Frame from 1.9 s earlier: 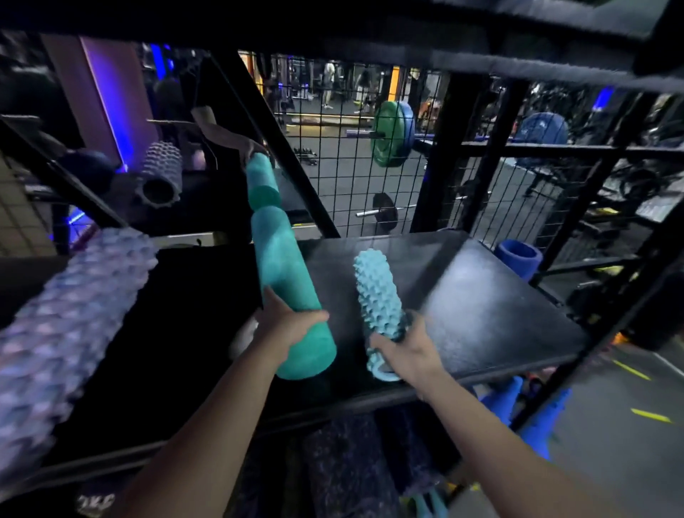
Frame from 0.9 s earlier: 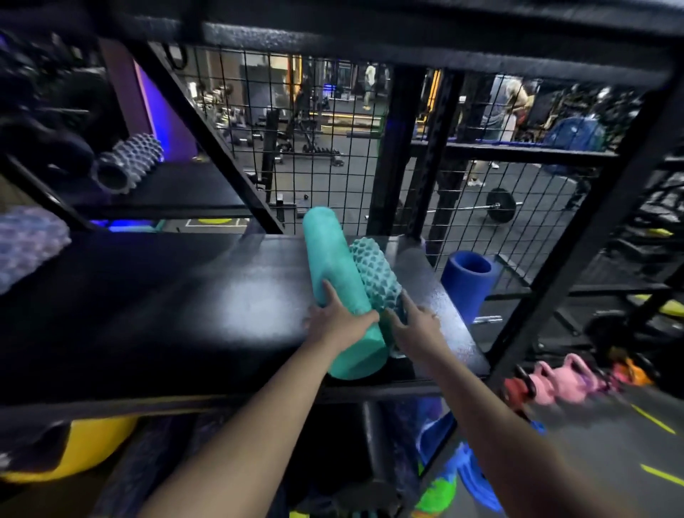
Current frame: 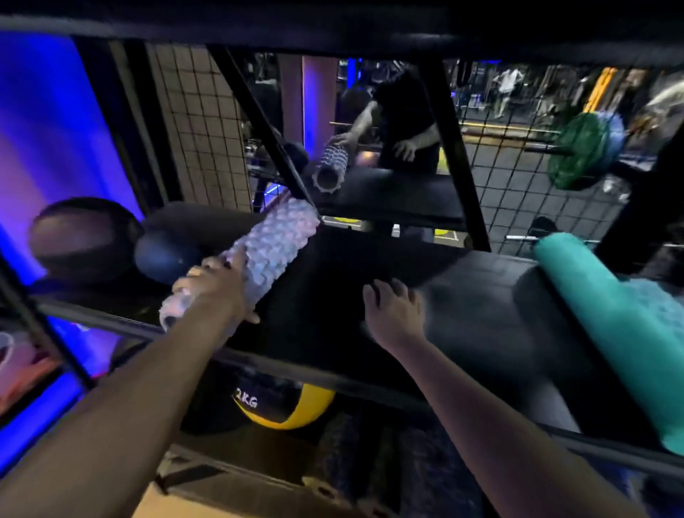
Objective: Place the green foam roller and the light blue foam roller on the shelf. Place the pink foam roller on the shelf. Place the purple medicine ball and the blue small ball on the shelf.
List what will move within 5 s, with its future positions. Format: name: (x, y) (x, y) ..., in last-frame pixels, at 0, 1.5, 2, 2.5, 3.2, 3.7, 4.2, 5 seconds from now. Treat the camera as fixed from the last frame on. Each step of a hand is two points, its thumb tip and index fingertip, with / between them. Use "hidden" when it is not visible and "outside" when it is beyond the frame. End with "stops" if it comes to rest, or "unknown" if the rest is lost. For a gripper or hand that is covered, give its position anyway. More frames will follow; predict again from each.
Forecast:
smooth green foam roller: (625, 331) (664, 346) (644, 342) (644, 342) (644, 342) (644, 342) (644, 342) (632, 324)
light blue knobbly foam roller: (660, 305) (660, 305) (683, 352) outside outside stops
pink knobbly foam roller: (251, 262) (583, 324) (590, 326) (593, 329) (593, 327) (480, 301) (521, 310) (642, 335)
left hand: (265, 322)/(238, 248) (652, 337)/(545, 310) (651, 341)/(547, 298) (631, 343)/(559, 297) (472, 307)/(449, 282) (230, 323)/(245, 312) (484, 348)/(488, 323) (683, 406)/(652, 307)
right hand: (368, 289)/(376, 287) outside outside outside (570, 320)/(566, 323) (464, 312)/(492, 293) (560, 329)/(563, 329) outside

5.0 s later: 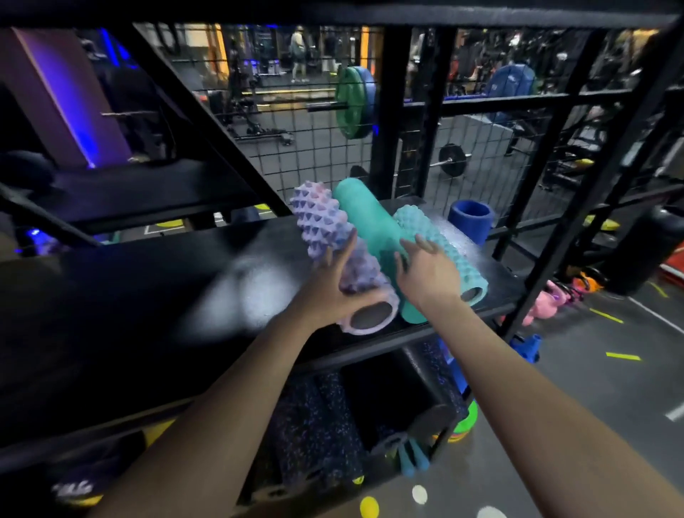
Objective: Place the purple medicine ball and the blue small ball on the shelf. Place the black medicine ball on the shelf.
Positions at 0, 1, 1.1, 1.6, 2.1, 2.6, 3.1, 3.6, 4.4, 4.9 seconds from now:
pink knobbly foam roller: (342, 256) hidden hidden hidden outside hidden hidden hidden hidden hidden
left hand: (388, 294)/(360, 228) outside outside outside outside outside outside outside outside outside
right hand: (399, 253)/(401, 243) outside outside outside outside outside outside outside outside outside

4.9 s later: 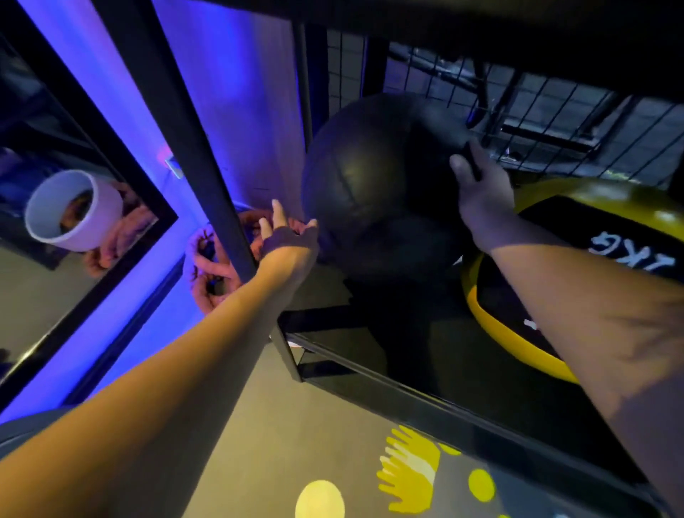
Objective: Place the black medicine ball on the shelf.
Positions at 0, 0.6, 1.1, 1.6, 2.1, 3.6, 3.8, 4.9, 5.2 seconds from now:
black 3KG medicine ball: (393, 192) (395, 185) (386, 181) (389, 179) (391, 177) (390, 205) (392, 216) (387, 227) (386, 230)
left hand: (316, 221)/(273, 203) (320, 173)/(319, 206) (360, 172)/(333, 162) (331, 291)/(322, 307) (317, 300)/(320, 310) (284, 187)/(282, 181) (286, 196)/(284, 178) (283, 233)/(274, 227) (290, 255)/(296, 266)
right hand: (456, 156)/(475, 138) (465, 140)/(492, 170) (442, 117)/(459, 120) unknown

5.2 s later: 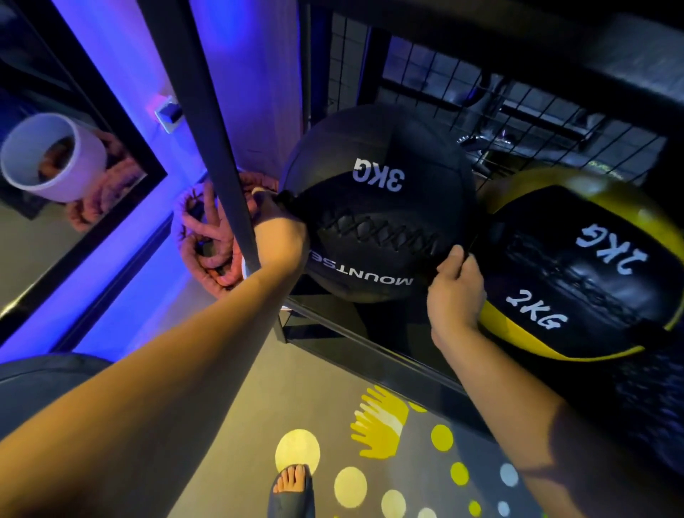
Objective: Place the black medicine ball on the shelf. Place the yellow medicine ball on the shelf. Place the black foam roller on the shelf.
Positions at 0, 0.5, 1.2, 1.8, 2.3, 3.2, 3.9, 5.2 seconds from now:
black 3KG medicine ball: (378, 203) (350, 192) stops
yellow and black 2KG medicine ball: (579, 264) (582, 267) (567, 279) (550, 278) (538, 271) (509, 271) (493, 264) (401, 227)
left hand: (286, 221)/(292, 231) (396, 265)/(400, 215) (418, 282)/(452, 242) (480, 299)/(464, 277) (511, 283)/(491, 299) (498, 299)/(471, 315) (526, 331)/(480, 349) outside/(681, 435)
right hand: (464, 245)/(444, 262) (532, 252)/(518, 270) (553, 303)/(605, 237) outside (678, 358)/(653, 368) (675, 387)/(652, 385) (680, 399)/(664, 399) outside

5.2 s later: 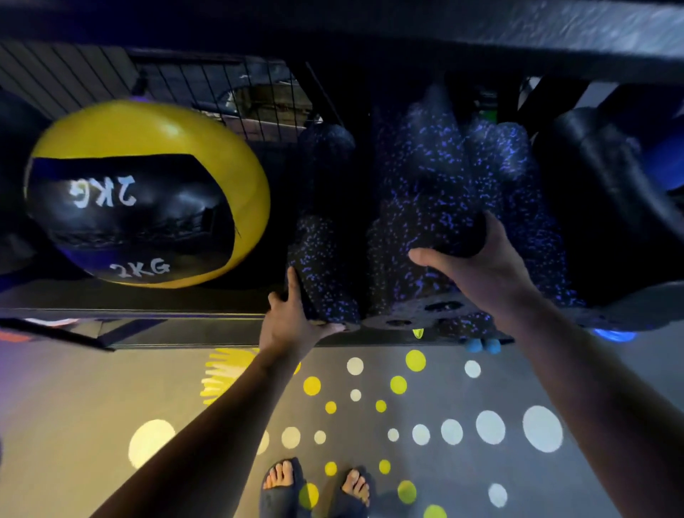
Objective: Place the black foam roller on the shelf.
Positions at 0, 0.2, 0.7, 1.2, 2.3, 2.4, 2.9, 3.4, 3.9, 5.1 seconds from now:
blue-speckled black foam roller: (433, 208) (393, 206) (359, 206) (359, 205) (361, 201) (359, 201) (362, 211) stops
smooth black foam roller: (609, 214) (609, 214) (609, 214) (609, 214) (609, 214) (609, 214) (580, 214) (514, 205) (512, 208) (440, 175)
blue-speckled black foam roller: hidden hidden hidden hidden hidden hidden hidden outside outside (642, 235)
left hand: (345, 331)/(287, 268) (348, 328)/(288, 267) (326, 259)/(304, 236) (377, 278)/(324, 224) (387, 280)/(327, 212) (400, 302)/(354, 227) (498, 330)/(501, 288) (492, 307)/(515, 275) (595, 290)/(563, 265) (642, 268)/(560, 203)
right hand: (408, 253)/(461, 217) (383, 262)/(427, 233) (407, 248)/(419, 254) (435, 326)/(509, 288) (491, 351)/(511, 333) (494, 365)/(511, 342) (622, 311)/outside (658, 305)/outside outside (633, 283)/(608, 302)

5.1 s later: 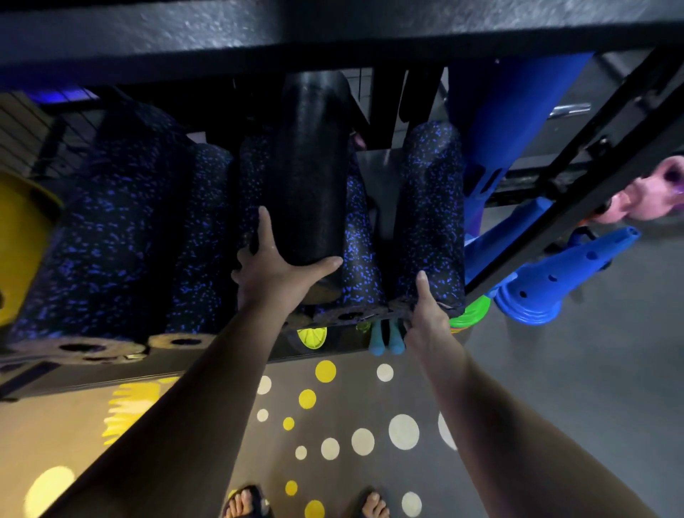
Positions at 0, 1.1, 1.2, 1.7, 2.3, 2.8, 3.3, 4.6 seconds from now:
blue-speckled black foam roller: (107, 235) (107, 235) (107, 235) (107, 235) (91, 230) (56, 225) (25, 233) (56, 228)
smooth black foam roller: (308, 182) (306, 178) (307, 178) (294, 193) (237, 198) (178, 212) (137, 218) (133, 218)
blue-speckled black foam roller: (431, 219) (405, 215) (406, 214) (401, 211) stops
left hand: (341, 258)/(259, 202) (339, 255)/(259, 206) (338, 255)/(259, 205) (323, 251)/(247, 218) (106, 335)/(10, 272) (85, 316)/(8, 262) (69, 370)/(17, 307) (116, 351)/(91, 296)
right hand: (414, 269)/(412, 290) (410, 277)/(416, 290) (411, 276)/(418, 289) (350, 265)/(361, 294) (184, 250)/(281, 226) (125, 271)/(225, 236) (73, 289)/(149, 227) (107, 324)/(94, 264)

